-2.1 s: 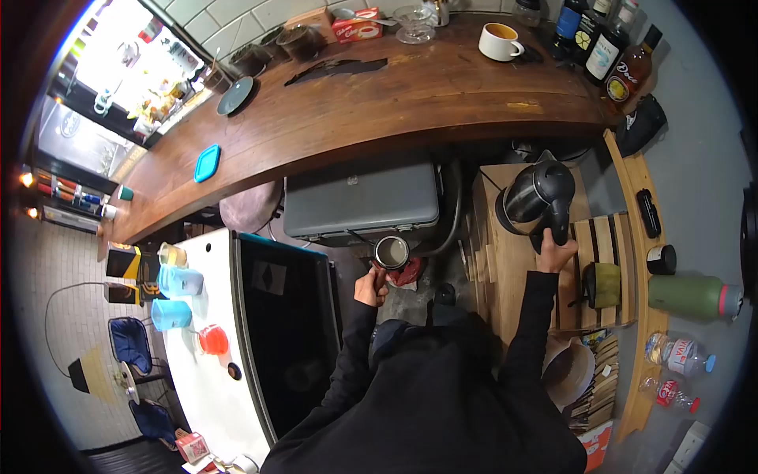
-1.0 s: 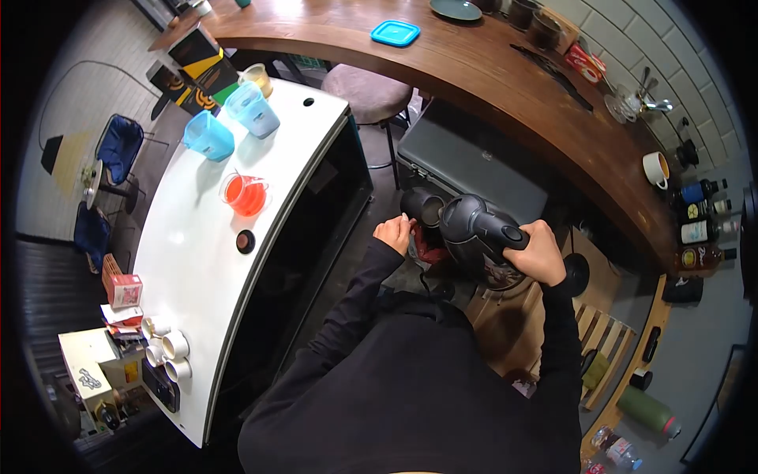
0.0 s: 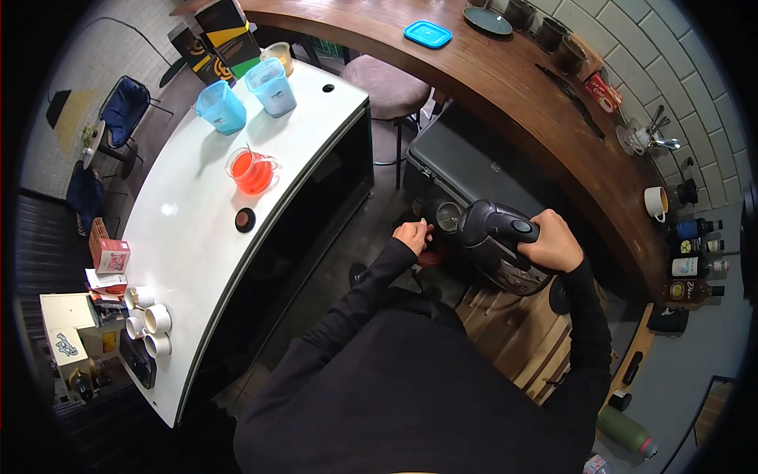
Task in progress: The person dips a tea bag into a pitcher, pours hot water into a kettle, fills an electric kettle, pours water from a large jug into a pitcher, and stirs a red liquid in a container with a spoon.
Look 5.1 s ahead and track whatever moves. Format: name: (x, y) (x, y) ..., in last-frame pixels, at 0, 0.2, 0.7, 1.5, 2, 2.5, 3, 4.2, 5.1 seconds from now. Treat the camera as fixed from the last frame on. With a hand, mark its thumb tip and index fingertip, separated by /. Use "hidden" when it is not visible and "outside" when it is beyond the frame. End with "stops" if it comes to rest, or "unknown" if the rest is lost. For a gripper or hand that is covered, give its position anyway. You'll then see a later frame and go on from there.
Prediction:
black and steel electric kettle: (503, 245) (505, 249) (507, 251) (518, 255) (513, 256) (504, 258) (510, 257) (504, 265) (507, 254)
right hand: (527, 244)/(532, 237) (531, 245)/(536, 236) (540, 248)/(545, 239) (551, 246)/(557, 239) (544, 248)/(549, 241) (533, 245)/(540, 242) (545, 251)/(552, 247) (533, 259)/(540, 257) (535, 266)/(539, 262)

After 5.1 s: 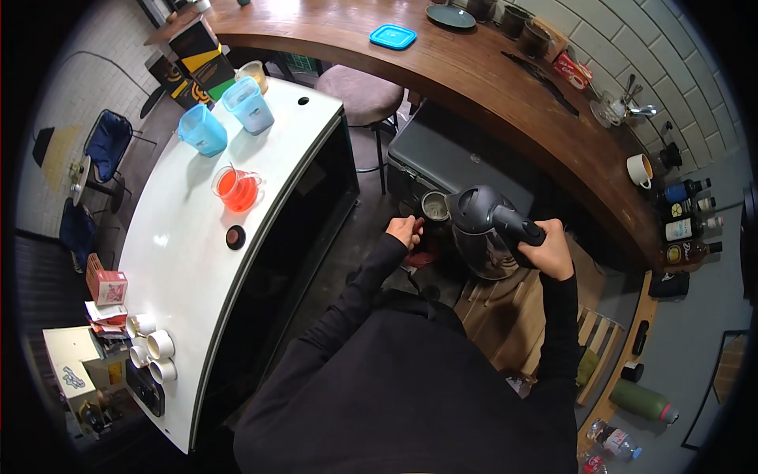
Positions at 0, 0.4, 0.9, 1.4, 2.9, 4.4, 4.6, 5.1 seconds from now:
black and steel electric kettle: (487, 231) (534, 237) (580, 267) (583, 272) (575, 278) stops
small black gooseneck kettle: (434, 207) (447, 206) (467, 221) (485, 228) (258, 250) (214, 251) (225, 244) (294, 184)
round black lid with brown knob: (235, 237) (235, 237) (235, 237) (235, 237) (235, 237) (203, 251) (232, 241) (299, 181)
left hand: (412, 213)/(419, 232) (422, 211)/(427, 230) (445, 219)/(444, 240) (465, 226)/(461, 246) (246, 269)/(263, 284) (210, 270)/(225, 279) (216, 263)/(234, 274) (277, 199)/(289, 217)
right hand: (522, 245)/(526, 241) (559, 272)/(560, 275) (578, 291)/(574, 294) (582, 288)/(581, 289) (302, 224)/(300, 218) (203, 257)/(196, 240) (225, 233)/(223, 218) (332, 186)/(335, 180)

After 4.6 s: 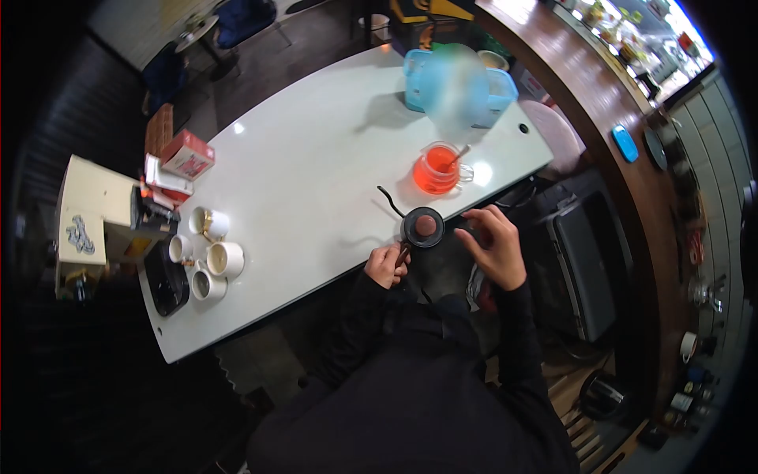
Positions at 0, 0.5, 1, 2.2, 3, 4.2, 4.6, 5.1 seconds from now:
small black gooseneck kettle: (423, 228) (516, 218) (541, 160) (530, 137) stops
round black lid with brown knob: (424, 225) (516, 216) (542, 158) (533, 131) stops
left hand: (395, 238)/(407, 260) (491, 218)/(492, 242) (522, 159)/(524, 176) (494, 145)/(502, 160) (562, 297)/(557, 303) (622, 410)/(627, 404) stops
right hand: (462, 232)/(470, 217) (558, 252)/(559, 248) (575, 208)/(574, 207) (566, 198)/(563, 198) (580, 399)/(584, 397) (605, 397)/(603, 400) (612, 377)/(604, 380) (610, 364)/(604, 367)

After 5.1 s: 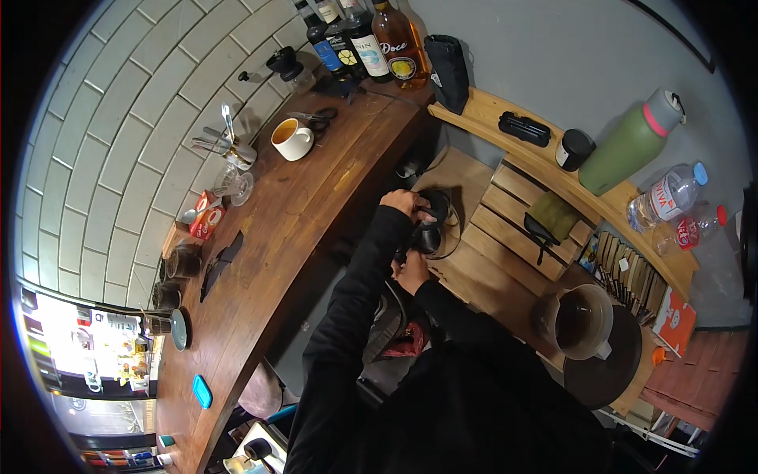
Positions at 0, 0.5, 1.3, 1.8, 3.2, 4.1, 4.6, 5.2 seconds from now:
large translucent plastic jug with cartoon print: hidden hidden hidden hidden hidden (410, 468) outside outside
left hand: (431, 221)/(426, 204) (416, 232)/(409, 211) (395, 268)/(385, 253) (371, 305)/(368, 298) outside (463, 458)/(459, 453) (482, 471)/(481, 468) outside
right hand: (388, 261)/(397, 260) (385, 258)/(397, 260) (396, 263)/(397, 253) (406, 292)/(403, 285) outside (409, 460)/(409, 461) (428, 473)/(428, 470) outside

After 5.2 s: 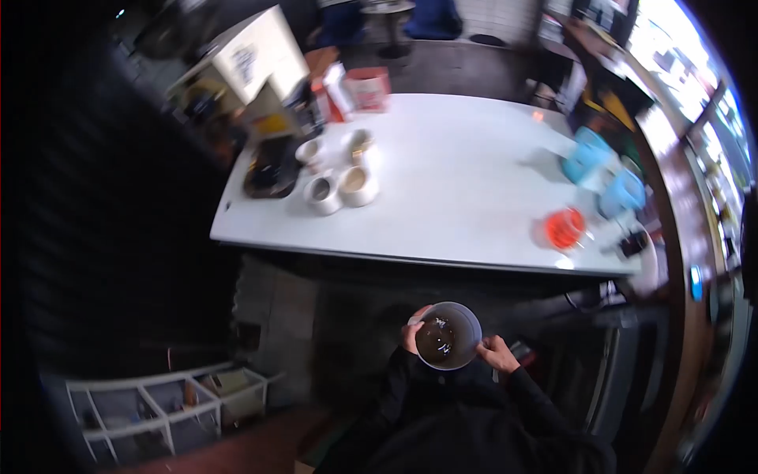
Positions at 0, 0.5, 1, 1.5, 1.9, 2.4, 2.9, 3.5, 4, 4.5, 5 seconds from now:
large translucent plastic jug with cartoon print: (447, 335) (578, 381) outside outside outside outside outside outside outside outside hidden
left hand: (423, 321)/(433, 311) (579, 335)/(584, 342) outside outside outside outside outside outside outside outside outside
right hand: (475, 346)/(481, 352) (569, 419)/(573, 417) outside outside unknown

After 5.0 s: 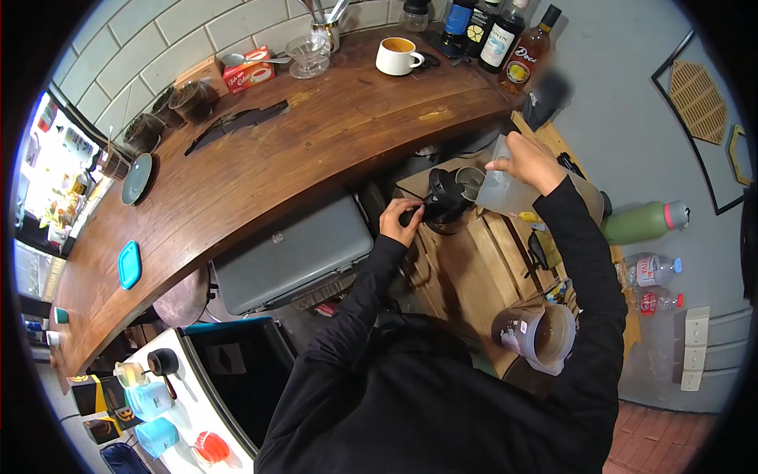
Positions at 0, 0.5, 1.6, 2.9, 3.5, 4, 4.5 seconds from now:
black and steel electric kettle: (452, 197) (451, 196) (456, 195) (471, 194) (466, 198) stops
large translucent plastic jug with cartoon print: (535, 186) (534, 182) (559, 245) (532, 282) (529, 284) stops
left hand: (421, 209)/(419, 203) (418, 214)/(415, 207) (429, 200)/(424, 192) (480, 192)/(483, 178) stops
right hand: (488, 166)/(516, 151) (482, 175)/(507, 154) (592, 260)/(581, 265) (549, 294)/(545, 297) (546, 295)/(543, 297) (542, 295)/(540, 294) (540, 291)/(538, 292)

